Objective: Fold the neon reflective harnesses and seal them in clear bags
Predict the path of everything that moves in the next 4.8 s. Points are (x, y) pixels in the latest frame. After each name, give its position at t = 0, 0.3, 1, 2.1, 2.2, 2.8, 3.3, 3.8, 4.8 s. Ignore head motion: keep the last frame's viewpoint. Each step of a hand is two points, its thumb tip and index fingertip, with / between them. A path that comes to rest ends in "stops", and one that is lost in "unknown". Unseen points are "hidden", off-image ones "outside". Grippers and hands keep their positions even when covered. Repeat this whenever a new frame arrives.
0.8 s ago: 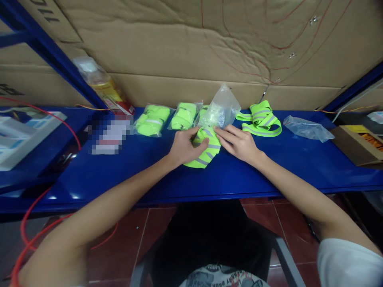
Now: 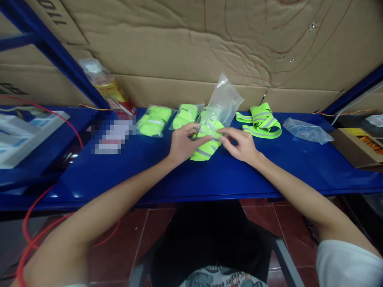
folded neon reflective harness: (207, 141) (211, 139) (210, 137) (216, 126) (215, 125) (218, 126) (223, 123) (208, 117) (222, 152)
clear zip bag: (222, 104) (239, 98) (235, 110) (240, 111) (237, 110) (237, 116) (236, 115) (216, 118) (219, 149)
left hand: (212, 138)/(204, 130) (214, 143)/(210, 127) (212, 138)/(196, 128) (214, 141)/(206, 118) (212, 139)/(203, 117) (215, 142)/(206, 123) (212, 138)/(209, 123) (195, 121)/(196, 114) (212, 150)/(209, 133)
right hand: (221, 138)/(218, 133) (225, 126)/(226, 123) (212, 143)/(212, 128) (219, 130)/(219, 126) (218, 131)/(217, 128) (214, 138)/(212, 131) (212, 143)/(210, 134) (270, 107)/(235, 142) (230, 156)/(222, 147)

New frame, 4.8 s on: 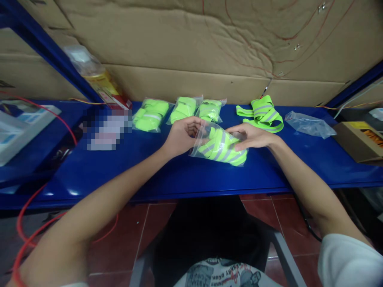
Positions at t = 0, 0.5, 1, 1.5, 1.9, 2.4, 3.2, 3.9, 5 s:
folded neon reflective harness: (222, 147) (218, 141) (214, 151) (211, 151) (209, 151) (208, 149) (207, 149) (208, 150) (213, 148)
clear zip bag: (219, 144) (218, 139) (216, 149) (214, 148) (212, 148) (209, 147) (208, 146) (210, 148) (214, 147)
left hand: (212, 145)/(208, 128) (206, 122)/(206, 127) (210, 124)/(211, 130) (206, 127)/(207, 125) (205, 125)/(206, 125) (203, 122)/(204, 123) (202, 120)/(203, 123) (204, 121)/(206, 125) (201, 119)/(200, 124)
right hand: (230, 151)/(221, 142) (219, 145)/(213, 130) (217, 127)/(212, 129) (219, 122)/(217, 128) (219, 123)/(220, 125) (222, 122)/(221, 124) (224, 121)/(224, 122) (223, 123)/(223, 124) (222, 124)/(223, 124)

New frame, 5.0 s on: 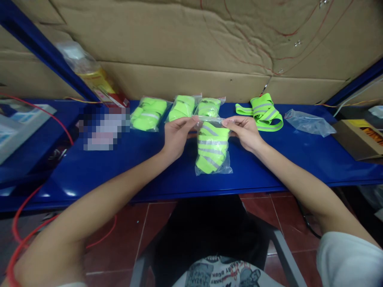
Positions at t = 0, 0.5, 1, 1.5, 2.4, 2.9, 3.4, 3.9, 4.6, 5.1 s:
folded neon reflective harness: (212, 147) (214, 149) (214, 151) (215, 157) (217, 163) (218, 161) (221, 167) (224, 159) (223, 154) (221, 152)
clear zip bag: (213, 146) (214, 148) (214, 150) (216, 154) (219, 162) (219, 161) (223, 166) (223, 157) (221, 153) (220, 151)
left hand: (200, 118)/(199, 123) (202, 120)/(200, 125) (206, 125)/(202, 127) (209, 128)/(207, 129) (212, 134)/(207, 136) (212, 137)/(205, 139) (210, 146)/(208, 145) (211, 142)/(205, 144) (211, 135)/(207, 140) (210, 130)/(196, 141)
right hand: (221, 123)/(222, 123) (219, 125)/(219, 125) (217, 127)/(218, 126) (216, 134)/(217, 132) (214, 136)/(214, 134) (215, 136)/(214, 133) (215, 143)/(215, 140) (217, 132)/(215, 131) (221, 149)/(215, 139) (222, 145)/(212, 135)

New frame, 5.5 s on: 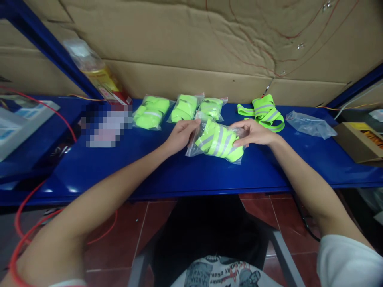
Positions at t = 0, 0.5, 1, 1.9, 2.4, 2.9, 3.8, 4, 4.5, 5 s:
folded neon reflective harness: (220, 142) (224, 137) (232, 130) (232, 106) stops
clear zip bag: (217, 140) (222, 135) (228, 129) (232, 107) stops
neon reflective harness with black buckle: (264, 113) (264, 113) (264, 113) (264, 113) (273, 99) (267, 81) (221, 147) (219, 147) (211, 160) (213, 162)
empty clear plastic bag: (311, 124) (311, 124) (311, 124) (311, 124) (311, 124) (326, 132) (322, 133) stops
left hand: (201, 120)/(192, 136) (206, 128)/(200, 130) (210, 128)/(206, 130) (206, 133)/(207, 128) (205, 135)/(207, 129) (207, 133)/(208, 119) (208, 130)/(207, 120) (205, 124)/(206, 122) (204, 119)/(202, 126) (208, 137)/(205, 135)
right hand: (232, 148)/(222, 134) (235, 141)/(228, 127) (242, 128)/(241, 124) (266, 97)/(265, 101) (278, 99)/(286, 84) (285, 83)/(281, 76) (220, 150)/(214, 125) (223, 128)/(221, 116) (218, 142)/(214, 129) (222, 134)/(221, 133)

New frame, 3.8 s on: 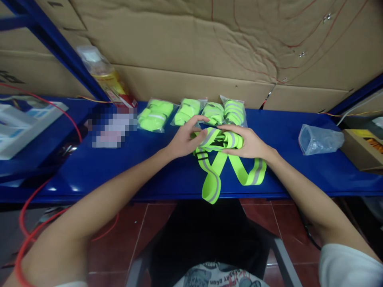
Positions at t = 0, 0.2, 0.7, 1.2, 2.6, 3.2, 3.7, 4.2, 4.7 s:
neon reflective harness with black buckle: (224, 151) (222, 152) (214, 164) (215, 166) (225, 164) (219, 160) (218, 156) (208, 146) (210, 144)
left hand: (210, 133)/(210, 124) (208, 128)/(209, 125) (207, 123)/(205, 130) (211, 141)/(208, 138) (211, 139)/(203, 144) (184, 136)/(185, 133) (181, 121)/(181, 112) (171, 102)/(159, 95) (167, 87)/(157, 89)
right hand: (222, 153)/(217, 129) (226, 132)/(224, 120) (220, 146)/(216, 133) (224, 138)/(223, 137) (243, 157)/(237, 156) (252, 148)/(245, 145) (259, 149)/(258, 151) (258, 129)/(255, 122) (261, 116)/(260, 106)

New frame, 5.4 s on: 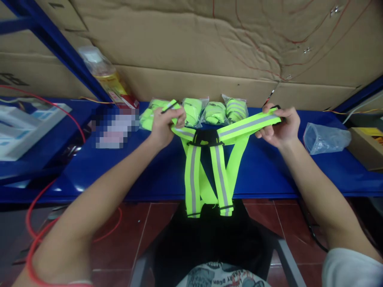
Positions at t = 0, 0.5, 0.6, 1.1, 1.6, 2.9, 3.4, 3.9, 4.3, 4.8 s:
neon reflective harness with black buckle: (211, 155) (215, 164) (215, 164) (220, 168) (221, 170) (223, 174) (222, 169) (221, 167) (222, 170) (221, 170)
left hand: (186, 108)/(177, 123) (216, 150)/(202, 146) (217, 164)/(207, 148) (216, 161)/(220, 146) (216, 162)/(215, 145) (219, 165)/(219, 141) (219, 164)/(222, 139) (216, 156)/(219, 147) (218, 156)/(216, 154) (221, 145)/(210, 149)
right hand: (276, 110)/(264, 113) (248, 127)/(249, 121) (248, 126)/(251, 120) (236, 140)/(230, 134) (233, 150)/(227, 145) (235, 155)/(226, 157) (238, 145)/(232, 142) (230, 139)/(223, 138) (227, 145)/(224, 145) (224, 141)/(218, 145)

